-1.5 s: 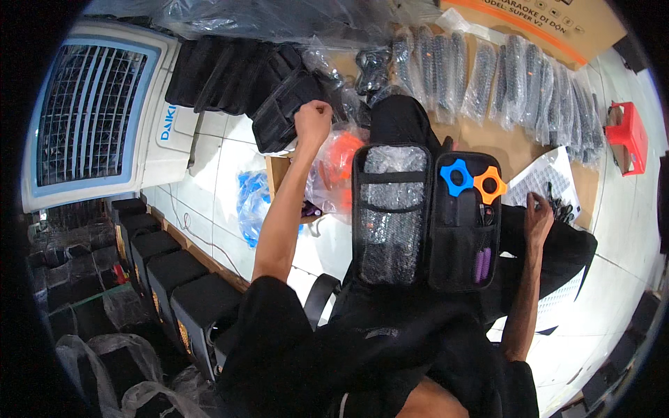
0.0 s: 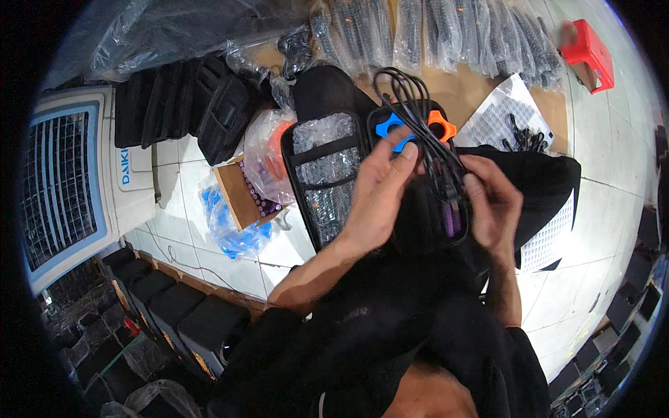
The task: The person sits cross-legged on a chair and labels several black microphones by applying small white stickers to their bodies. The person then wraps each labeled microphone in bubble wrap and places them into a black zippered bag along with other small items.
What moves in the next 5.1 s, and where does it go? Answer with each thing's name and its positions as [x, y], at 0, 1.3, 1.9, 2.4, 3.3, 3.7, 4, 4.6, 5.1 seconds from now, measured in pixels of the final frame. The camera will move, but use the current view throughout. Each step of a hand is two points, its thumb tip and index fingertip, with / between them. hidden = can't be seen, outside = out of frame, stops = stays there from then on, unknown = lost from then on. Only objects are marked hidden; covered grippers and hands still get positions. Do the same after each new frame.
coiled black cable: [420, 131] [414, 136] [402, 151] [397, 168] [418, 187] stops
orange plastic microphone ring: [439, 127] [439, 127] [439, 127] [439, 127] [431, 130] [436, 128] [435, 130] [425, 129] [421, 132]
left hand: [411, 148]/[419, 130] [397, 197]/[393, 192] [395, 198]/[392, 191] [390, 194]/[387, 191] [407, 173]/[396, 140] [404, 142]/[399, 118] [408, 141]/[395, 128] [403, 133]/[392, 119] [402, 133]/[394, 120]
right hand: [468, 178]/[461, 161] [403, 119]/[404, 113] [391, 144]/[392, 122] [394, 168]/[409, 155] [421, 135]/[423, 111] [437, 148]/[453, 119] [432, 148]/[449, 123] [425, 154]/[443, 130] [418, 156]/[440, 127]

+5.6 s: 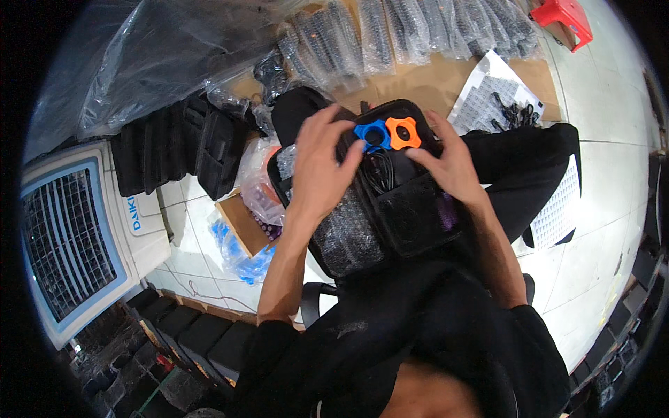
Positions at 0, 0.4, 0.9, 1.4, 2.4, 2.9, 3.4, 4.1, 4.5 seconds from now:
black zippered case: [364, 192] [365, 188] [346, 164] [342, 198] [347, 132] [351, 143] [334, 188] [432, 212] [445, 189]
left hand: [357, 144]/[349, 125] [290, 208]/[299, 201] [349, 202]/[316, 189] [307, 186]/[292, 171] [306, 135]/[323, 132] [289, 189]/[291, 159] [288, 181]/[262, 145] [394, 238]/[379, 174] [403, 225]/[389, 168]
right hand: [411, 152]/[428, 113] [441, 148]/[432, 153] [356, 212]/[377, 164] [410, 204]/[400, 185] [373, 219]/[377, 216] [391, 219]/[383, 218] [431, 229]/[420, 242] [392, 251]/[422, 267] [425, 223]/[444, 233]

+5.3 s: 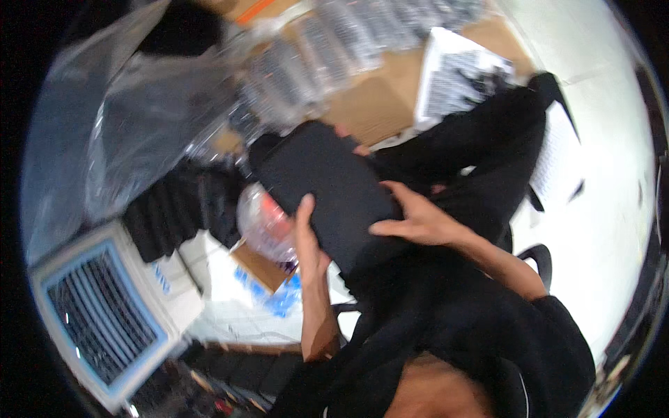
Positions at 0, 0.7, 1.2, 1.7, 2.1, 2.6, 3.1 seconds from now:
black zippered case: [332, 196] [334, 191] [330, 192] [343, 196] [361, 191] [365, 201] [368, 194]
white sticker sheet: [558, 157] [558, 157] [558, 157] [558, 157] [541, 150] [535, 142] [520, 163]
left hand: [305, 198]/[306, 189] [308, 206]/[303, 198] [306, 202]/[308, 195] [311, 200]/[320, 192] [327, 202]/[326, 192] [331, 207]/[338, 197] [336, 203]/[338, 190]
right hand: [374, 231]/[384, 185] [365, 218]/[377, 184] [361, 218]/[372, 182] [525, 146]/[521, 139] [546, 195]/[547, 204] [543, 176]/[544, 185] [534, 190]/[539, 200]

